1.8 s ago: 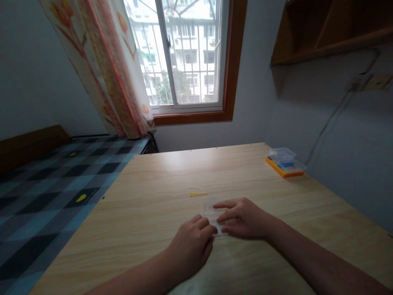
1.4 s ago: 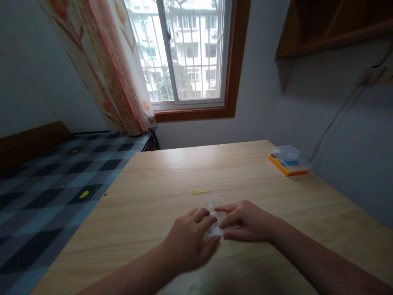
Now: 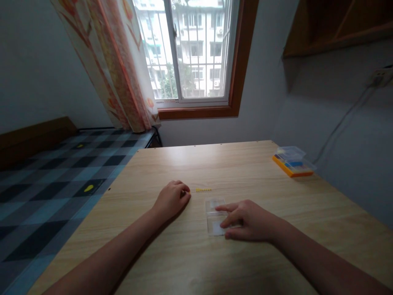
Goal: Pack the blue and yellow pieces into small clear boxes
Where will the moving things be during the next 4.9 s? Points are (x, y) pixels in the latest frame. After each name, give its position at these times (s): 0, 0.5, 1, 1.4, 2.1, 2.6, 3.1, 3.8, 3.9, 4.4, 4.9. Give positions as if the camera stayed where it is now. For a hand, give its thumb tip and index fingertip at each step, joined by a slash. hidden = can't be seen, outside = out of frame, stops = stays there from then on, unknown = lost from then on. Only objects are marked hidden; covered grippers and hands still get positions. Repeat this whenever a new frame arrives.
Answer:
small yellow piece: (190, 193) (199, 207) (213, 226) stops
left hand: (188, 194)/(190, 195) (210, 226)/(214, 223) (213, 236)/(215, 219) (217, 249)/(219, 217) (218, 250)/(217, 218) stops
right hand: (228, 239)/(221, 231) (228, 240)/(221, 232) (230, 237)/(224, 238) (227, 240)/(221, 236) (222, 244)/(216, 235) (220, 231)/(217, 233) (219, 230)/(219, 232) (213, 189)/(210, 190) (206, 186)/(203, 186) (199, 190)/(197, 189) (201, 185)/(200, 184)

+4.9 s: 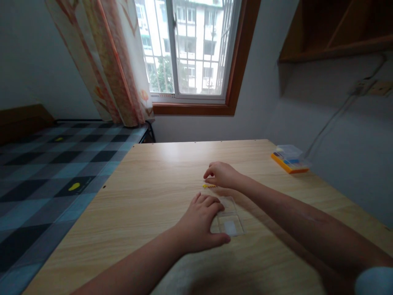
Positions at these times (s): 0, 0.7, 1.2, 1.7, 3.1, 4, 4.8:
small yellow piece: (204, 187) (202, 187) (229, 208) (230, 225) (222, 219) stops
right hand: (206, 181)/(204, 180) (204, 185)/(204, 186) (229, 207)/(229, 210) (236, 223)/(239, 228) (230, 222)/(235, 228) stops

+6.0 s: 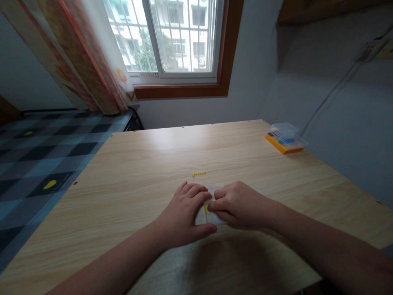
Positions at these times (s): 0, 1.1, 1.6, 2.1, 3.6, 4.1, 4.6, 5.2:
right hand: (216, 211)/(221, 216) (216, 219)/(219, 223) (216, 215)/(222, 222) (215, 213)/(220, 220) (216, 211)/(223, 218) (217, 212)/(222, 217) (217, 212)/(220, 217) (216, 189)/(211, 192)

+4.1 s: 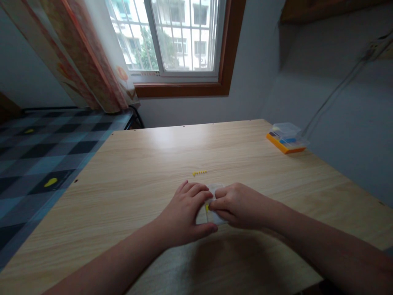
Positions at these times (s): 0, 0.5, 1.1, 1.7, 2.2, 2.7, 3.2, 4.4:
small yellow piece: (194, 175) (194, 175) (194, 175) (192, 175) (218, 211) (217, 214) (209, 207) (209, 208)
right hand: (217, 211)/(222, 217) (217, 211)/(221, 216) (217, 188)/(212, 191) (195, 174)/(193, 176) (222, 208)/(218, 210) (222, 213)/(221, 216) stops

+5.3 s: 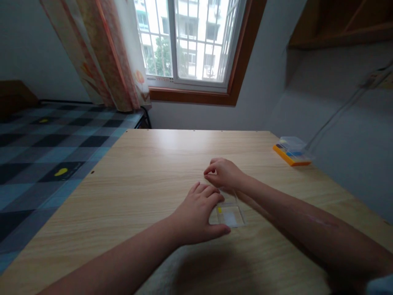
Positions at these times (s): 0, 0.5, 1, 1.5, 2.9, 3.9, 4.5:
small yellow piece: (204, 176) (234, 214) (223, 215) (223, 215) (221, 212) stops
right hand: (207, 175)/(204, 177) (237, 212)/(234, 217) (231, 215)/(227, 222) (232, 215)/(230, 222) (230, 215)/(231, 222) (212, 174)/(211, 173) (209, 176)/(207, 174)

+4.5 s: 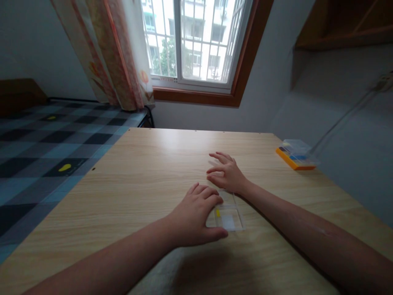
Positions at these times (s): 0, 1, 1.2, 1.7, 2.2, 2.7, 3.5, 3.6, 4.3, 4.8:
small yellow piece: hidden (208, 178) (207, 178) (223, 175) (225, 219) (228, 217) (222, 213) stops
right hand: (209, 177)/(208, 175) (210, 177)/(209, 178) (209, 177)/(208, 178) (224, 177)/(224, 180) (229, 219)/(230, 225) (236, 219)/(231, 225) (232, 216)/(228, 222) stops

